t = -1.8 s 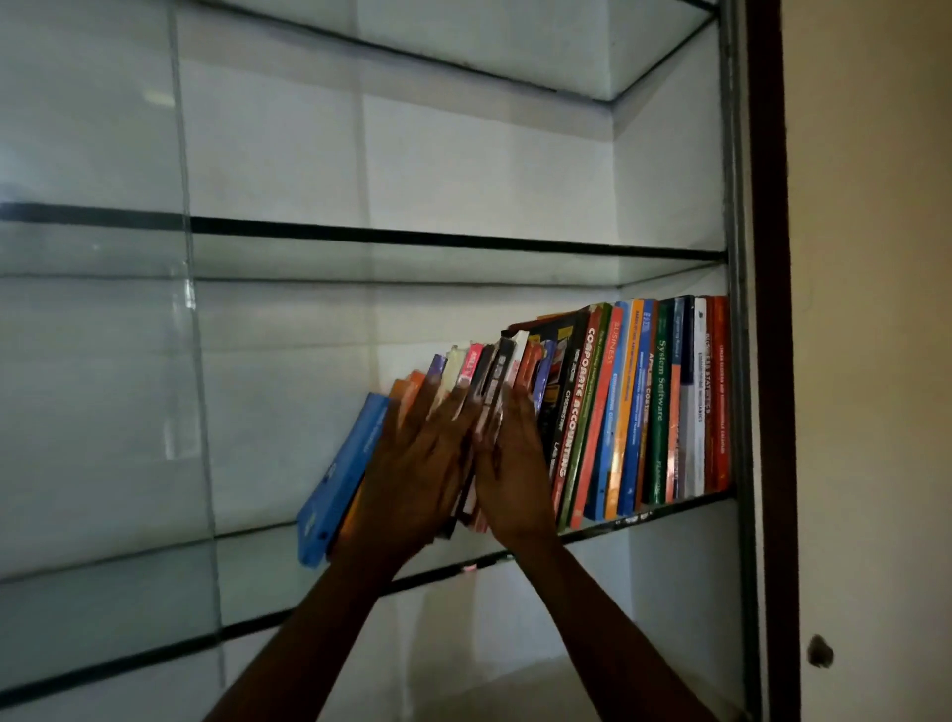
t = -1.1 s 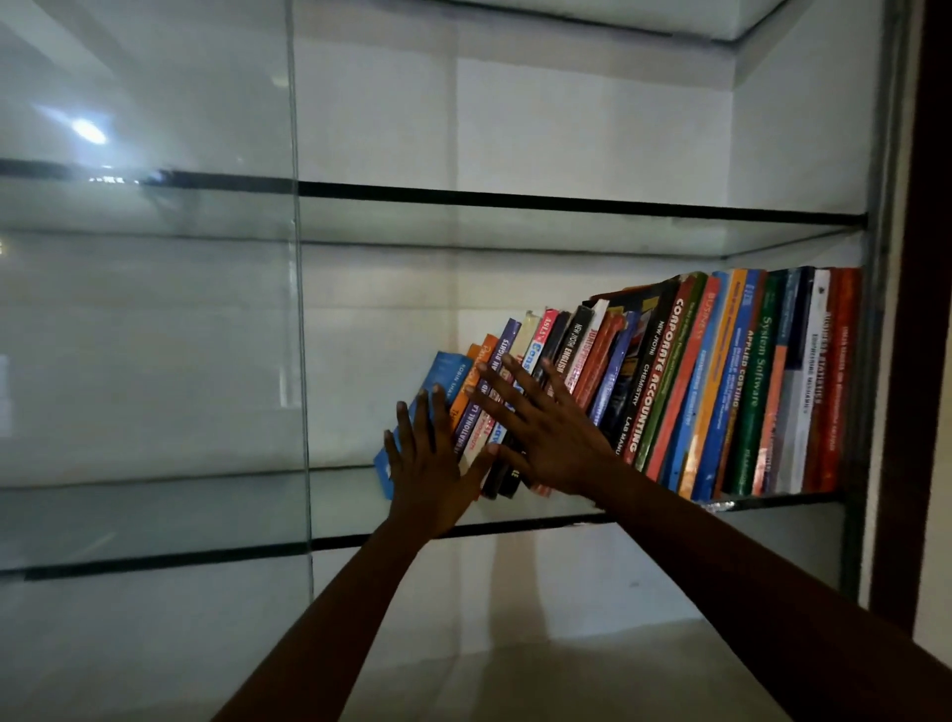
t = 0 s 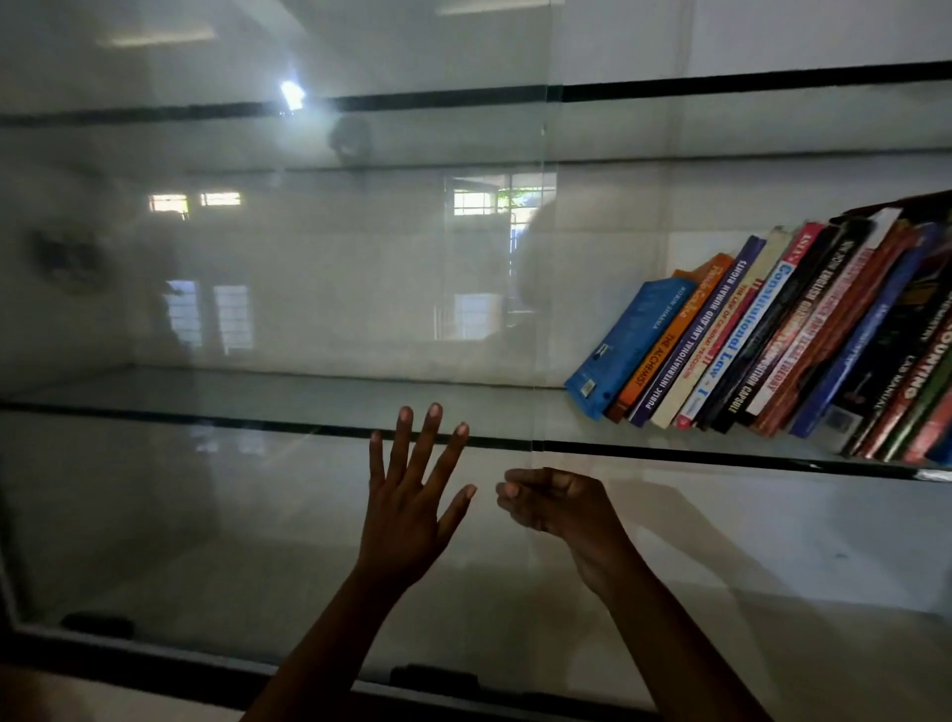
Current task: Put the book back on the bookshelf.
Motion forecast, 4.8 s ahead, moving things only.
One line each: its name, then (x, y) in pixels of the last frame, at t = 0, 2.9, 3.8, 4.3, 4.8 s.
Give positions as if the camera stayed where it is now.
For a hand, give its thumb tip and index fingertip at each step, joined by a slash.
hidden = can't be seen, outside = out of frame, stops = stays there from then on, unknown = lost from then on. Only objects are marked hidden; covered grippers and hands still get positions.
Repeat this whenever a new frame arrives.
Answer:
sliding glass cabinet door: (283, 327) hidden hidden (696, 376) (696, 376)

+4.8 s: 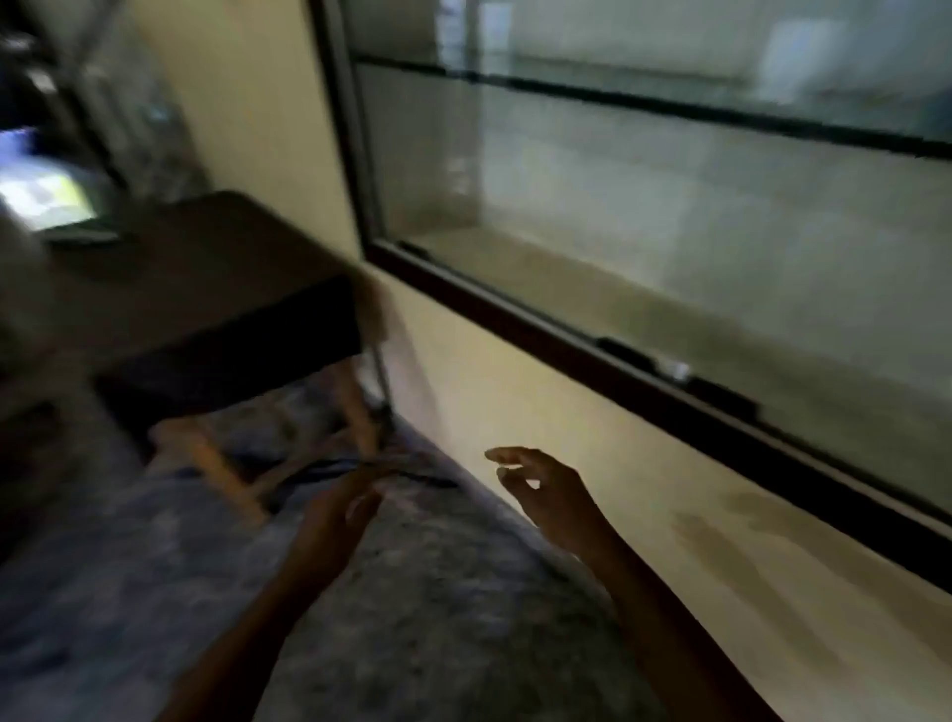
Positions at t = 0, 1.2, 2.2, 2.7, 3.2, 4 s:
green and white cloth: (80, 235) (80, 235) (77, 242) (56, 287) outside outside
left hand: (362, 506)/(372, 485) outside outside outside outside outside
right hand: (477, 480)/(463, 466) (7, 498)/(11, 511) (21, 244)/(24, 222) outside/(1, 277) outside outside

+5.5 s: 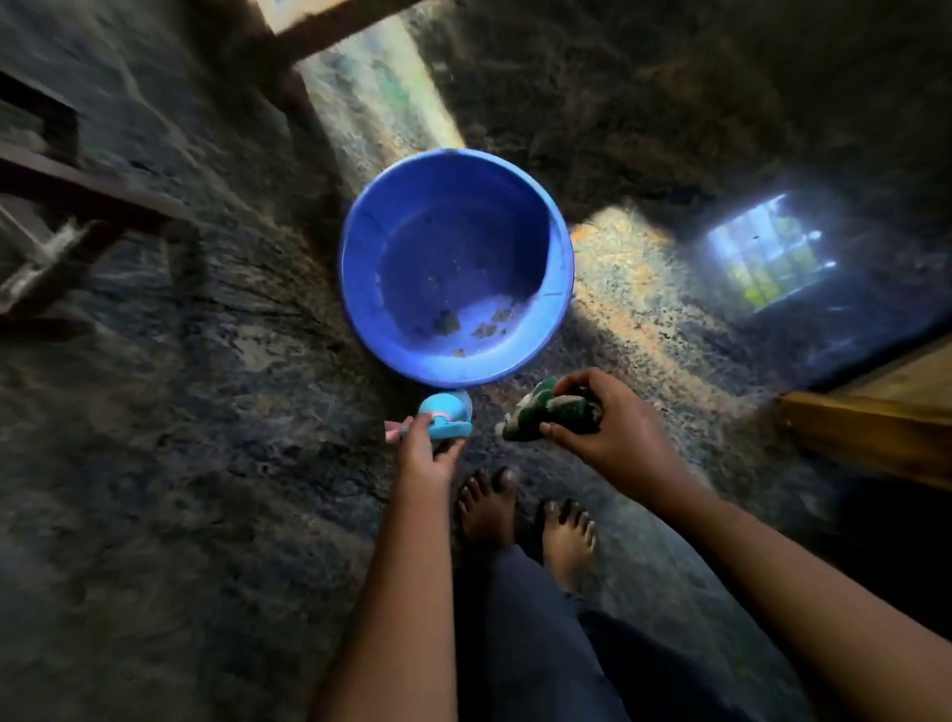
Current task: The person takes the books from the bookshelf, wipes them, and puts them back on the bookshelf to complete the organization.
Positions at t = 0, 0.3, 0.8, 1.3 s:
green and white cloth: (547, 412) (522, 384) (497, 274) (493, 265)
light blue spray bottle: (443, 417) (407, 438) (409, 277) (439, 274)
left hand: (437, 421)/(432, 420) (391, 449)/(378, 422) (400, 268)/(395, 253) (422, 261)/(412, 251)
right hand: (544, 428)/(556, 394) (516, 398)/(525, 359) (494, 271)/(513, 251) (503, 323)/(516, 308)

